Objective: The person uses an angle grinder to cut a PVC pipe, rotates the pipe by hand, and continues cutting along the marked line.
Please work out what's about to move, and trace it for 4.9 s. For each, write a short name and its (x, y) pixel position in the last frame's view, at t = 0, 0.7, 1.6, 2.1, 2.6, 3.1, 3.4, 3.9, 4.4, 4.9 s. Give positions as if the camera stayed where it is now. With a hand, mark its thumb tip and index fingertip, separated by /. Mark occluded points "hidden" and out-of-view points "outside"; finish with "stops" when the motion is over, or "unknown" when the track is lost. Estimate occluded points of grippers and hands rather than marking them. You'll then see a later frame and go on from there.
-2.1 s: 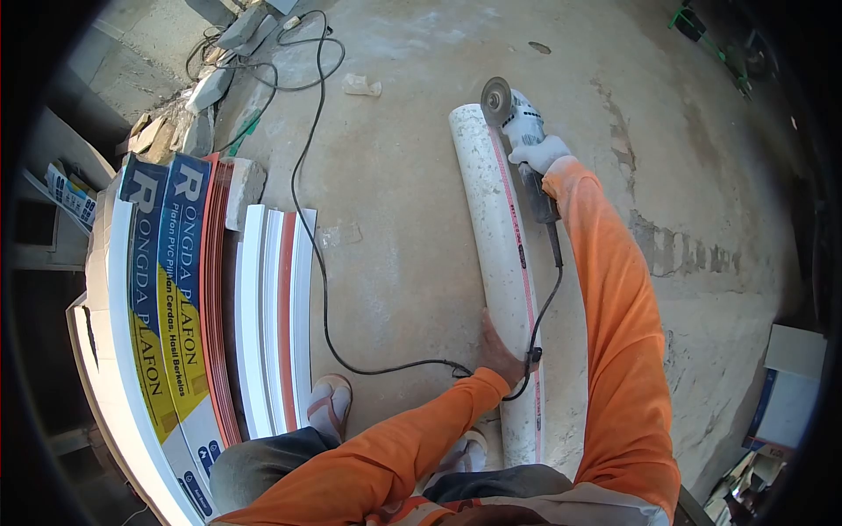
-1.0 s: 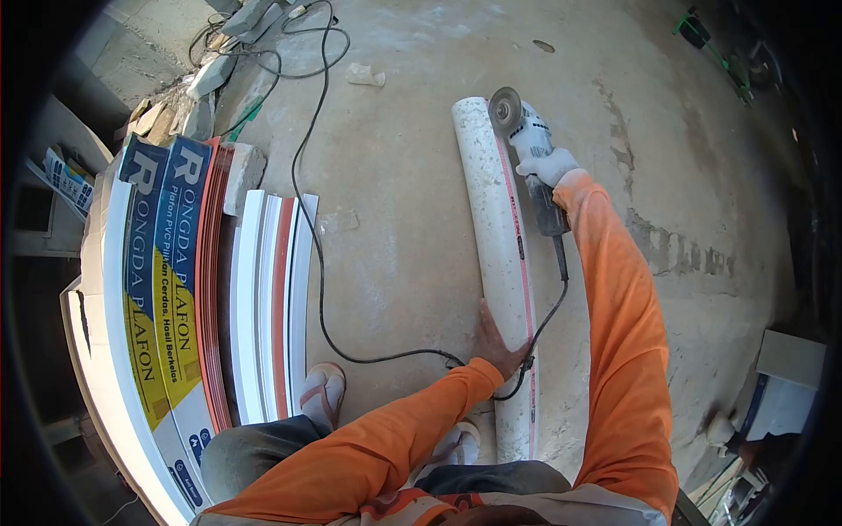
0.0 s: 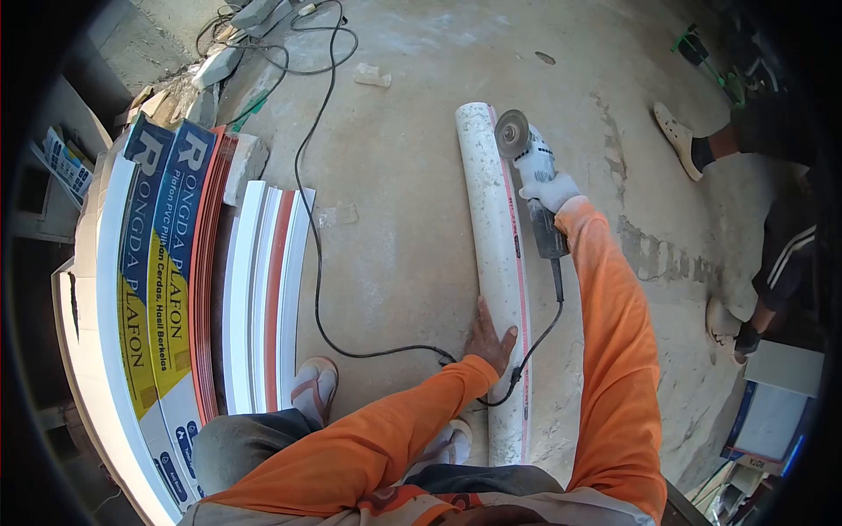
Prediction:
corded angle grinder: (537, 174) (541, 189) (543, 205) (547, 218) (550, 231) (551, 243) (553, 251) (554, 264) (555, 277) (557, 288)
white PVC pipe with red stripe: (500, 263) (502, 269) (501, 271) (501, 274) (501, 276) (501, 279) (502, 283) (502, 285) stops
left hand: (511, 328)/(476, 298) (513, 325)/(477, 295) (511, 325)/(476, 295) (509, 323)/(478, 296) (509, 320)/(475, 290) (507, 323)/(475, 287) stops
right hand: (524, 190)/(540, 184) (525, 206)/(545, 197) (531, 223)/(548, 214) (534, 237)/(555, 227) (536, 249)/(555, 238) (539, 259)/(555, 250) (538, 270)/(559, 256) (542, 283)/(560, 268) (541, 296)/(563, 280) (544, 310)/(564, 292)

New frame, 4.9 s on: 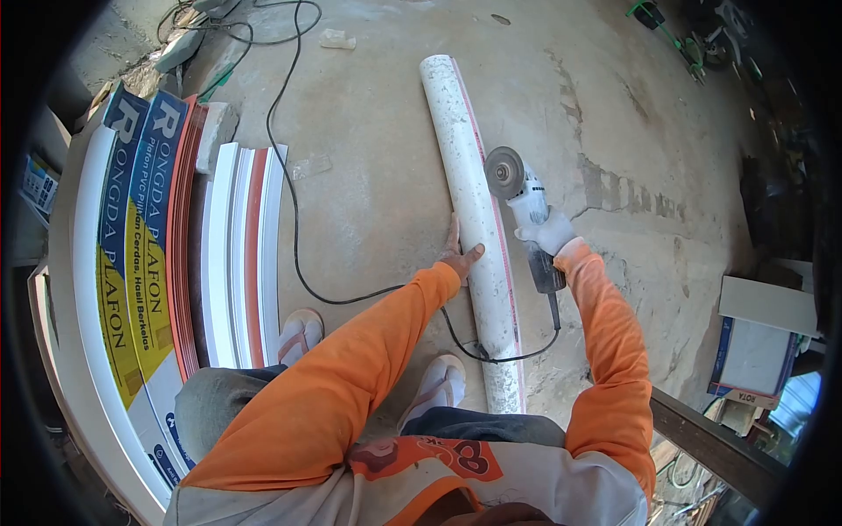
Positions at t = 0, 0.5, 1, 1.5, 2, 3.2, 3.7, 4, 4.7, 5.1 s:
corded angle grinder: (529, 209) (532, 223) (534, 235) (537, 251) (541, 262) (546, 297) (597, 291) (591, 280) (536, 182) (523, 160)
white PVC pipe with red stripe: (479, 217) (479, 221) (480, 227) (481, 231) (480, 230) (482, 236) (482, 244) (481, 216) (480, 204) (475, 195)
left hand: (483, 244)/(449, 211) (484, 244)/(449, 216) (485, 243)/(450, 213) (485, 244)/(450, 214) (484, 242)/(452, 214) (484, 243)/(451, 214) (514, 324)/(466, 290) (508, 269)/(456, 237) (516, 303)/(464, 269) (515, 311)/(465, 282)
right hand: (519, 228)/(535, 214) (523, 241)/(539, 228) (525, 254)/(542, 239) (531, 269)/(547, 252) (533, 282)/(551, 263) (539, 319)/(558, 298) (583, 302)/(591, 292) (576, 291)/(584, 279) (525, 195)/(540, 186) (513, 173)/(528, 165)

